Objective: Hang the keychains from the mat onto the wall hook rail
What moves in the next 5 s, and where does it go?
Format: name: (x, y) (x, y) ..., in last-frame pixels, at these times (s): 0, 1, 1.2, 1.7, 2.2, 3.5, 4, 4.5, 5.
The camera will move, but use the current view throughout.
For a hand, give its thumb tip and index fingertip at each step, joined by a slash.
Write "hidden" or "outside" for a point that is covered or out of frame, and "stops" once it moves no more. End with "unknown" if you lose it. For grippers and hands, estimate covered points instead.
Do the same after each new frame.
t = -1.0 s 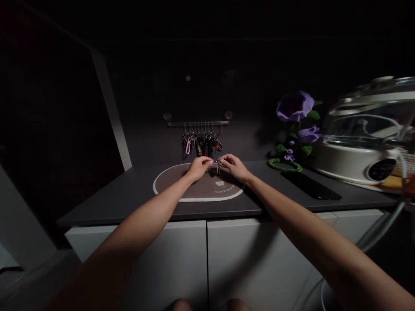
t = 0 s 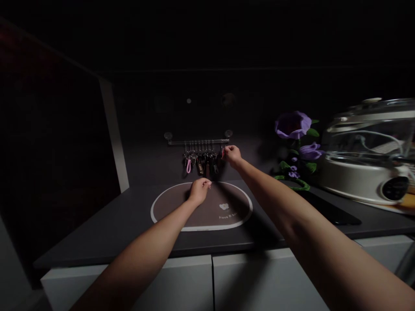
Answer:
pink loop keychain: (189, 164) (189, 164) (189, 164) (189, 164) (189, 164) (198, 157) (195, 150) (174, 196) (164, 201)
silver key bunch: (195, 162) (195, 162) (195, 162) (195, 162) (195, 162) hidden hidden (184, 183) (178, 192)
tan strap keychain: (200, 168) (200, 168) (200, 168) (200, 168) (200, 168) hidden hidden (184, 196) (181, 199)
brown leather fob keychain: (208, 169) (208, 169) (208, 169) (208, 169) (208, 169) hidden hidden (183, 201) (178, 201)
black and red keychain bunch: (215, 164) (215, 164) (215, 164) (215, 164) (215, 164) (208, 157) (208, 165) (209, 177) (210, 196)
small key ring with thin key: (223, 152) (222, 158) (222, 158) (222, 158) (222, 158) hidden hidden hidden (223, 191)
left hand: (210, 182)/(211, 186) (209, 177)/(203, 161) (208, 182)/(197, 153) (198, 198)/(183, 167) (195, 168)/(179, 158) (192, 144)/(197, 148) (193, 140)/(197, 140) (189, 188)/(188, 181) (166, 188)/(173, 186)
right hand: (223, 146)/(224, 149) (218, 165)/(226, 152) (213, 180)/(224, 156) (216, 193)/(226, 165) (221, 164)/(229, 156) (220, 148)/(216, 149) unknown

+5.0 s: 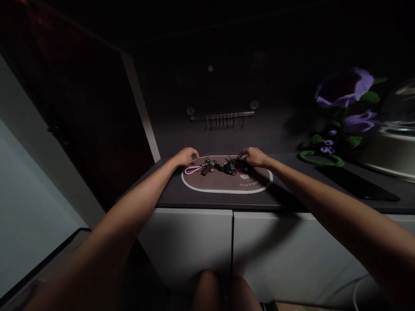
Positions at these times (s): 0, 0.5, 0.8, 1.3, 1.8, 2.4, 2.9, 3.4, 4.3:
left hand: (193, 160)/(199, 158) (195, 148)/(192, 166) (188, 151)/(187, 170) (199, 151)/(197, 160) (199, 156)/(202, 155) (199, 166)/(203, 167) (197, 161)/(201, 162) (196, 153)/(196, 152) (198, 151)/(196, 151)
right hand: (245, 160)/(237, 160) (224, 146)/(225, 168) (229, 148)/(229, 168) (223, 147)/(221, 163) (210, 151)/(208, 146) (212, 157)/(207, 156) (211, 158)/(206, 157) (209, 156)/(206, 155) (200, 156)/(200, 156)

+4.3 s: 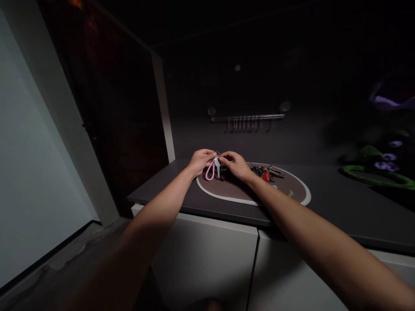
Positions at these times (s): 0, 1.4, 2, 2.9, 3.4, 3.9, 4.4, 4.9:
pink loop keychain: (211, 170) (223, 136) (224, 142) stops
left hand: (218, 153)/(215, 154) (212, 156)/(214, 160) (211, 157)/(214, 161) (219, 167)/(223, 167) (219, 169)/(222, 171) (218, 165)/(219, 167) (216, 157)/(216, 158) (218, 156)/(217, 156)
right hand: (219, 158)/(219, 159) (228, 127)/(227, 128) (229, 133)/(228, 133) (228, 146)/(229, 141) (230, 165)/(224, 159) (226, 166)/(221, 163) (223, 165)/(219, 163) (221, 160)/(220, 160)

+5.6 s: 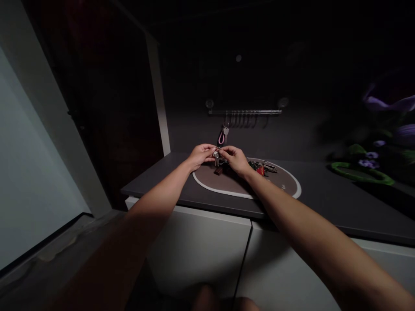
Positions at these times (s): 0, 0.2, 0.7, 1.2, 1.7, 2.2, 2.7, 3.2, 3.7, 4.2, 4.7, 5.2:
silver key bunch: (217, 157) (219, 157) (224, 157) (229, 131) (228, 127) (228, 127) (228, 131) (229, 132) stops
left hand: (216, 148)/(217, 148) (217, 149)/(218, 148) (218, 153)/(219, 154) (216, 153)/(219, 157) (215, 152)/(218, 156) (215, 152)/(218, 155) (214, 152)/(217, 155) (214, 153)/(217, 155) (217, 152)/(220, 151) (226, 146)/(227, 145) (226, 156)/(225, 152) (223, 161)/(222, 159)
right hand: (219, 151)/(218, 151) (221, 150)/(220, 151) (227, 146)/(228, 148) (233, 124)/(234, 127) (233, 121)/(233, 121) (232, 122)/(232, 122) (231, 126)/(231, 125) (231, 129)/(232, 126) (234, 137)/(236, 128) (241, 143)/(240, 135) (237, 151)/(232, 145) (236, 154)/(231, 149)

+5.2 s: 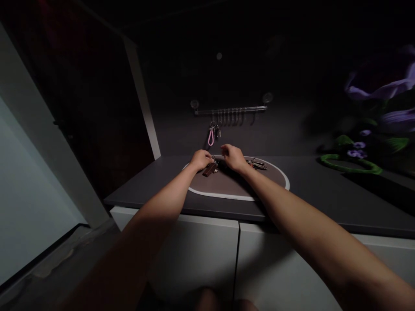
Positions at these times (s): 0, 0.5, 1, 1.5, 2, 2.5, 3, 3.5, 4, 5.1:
tan strap keychain: (209, 168) (210, 166) (208, 157) (209, 153) (209, 152) (216, 148) (226, 149) (223, 150) (220, 152) (223, 153)
left hand: (213, 161)/(212, 159) (208, 157)/(210, 157) (203, 147)/(208, 147) (202, 140)/(208, 139) (206, 135)/(211, 135) (200, 133)/(204, 134) (208, 139)/(212, 141) (213, 142)/(216, 142) (215, 143)/(217, 145) (214, 138)/(215, 139)
right hand: (225, 153)/(219, 148) (224, 153)/(219, 149) (224, 154)/(218, 149) (217, 150)/(213, 146) (212, 148)/(211, 147) (216, 140)/(215, 139) (223, 137)/(222, 137) (221, 141)/(221, 140) (221, 140)/(220, 142) (219, 140)/(218, 142)

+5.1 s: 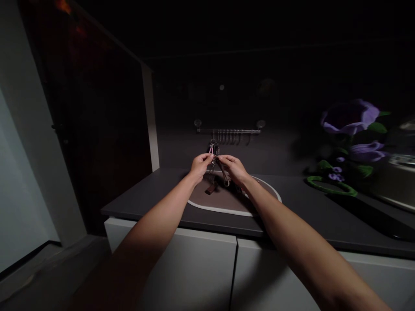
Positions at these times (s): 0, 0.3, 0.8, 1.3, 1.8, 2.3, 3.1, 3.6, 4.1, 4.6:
tan strap keychain: (222, 169) (218, 168) (224, 163) (224, 151) (224, 151) (223, 151) stops
left hand: (215, 155)/(215, 156) (215, 155)/(215, 155) (209, 152)/(210, 154) (203, 156)/(206, 159) (204, 156)/(206, 159) (203, 156)/(206, 159) (206, 162)/(208, 162) (210, 169)/(211, 168) (212, 177)/(211, 178) (211, 175)/(211, 177)
right hand: (219, 157)/(218, 158) (215, 160)/(216, 160) (222, 149)/(223, 151) (223, 138)/(223, 140) (223, 139)/(223, 141) (223, 142)/(222, 143) (221, 150)/(222, 147) (222, 156)/(222, 151) (223, 168)/(219, 163) (220, 171)/(217, 169)

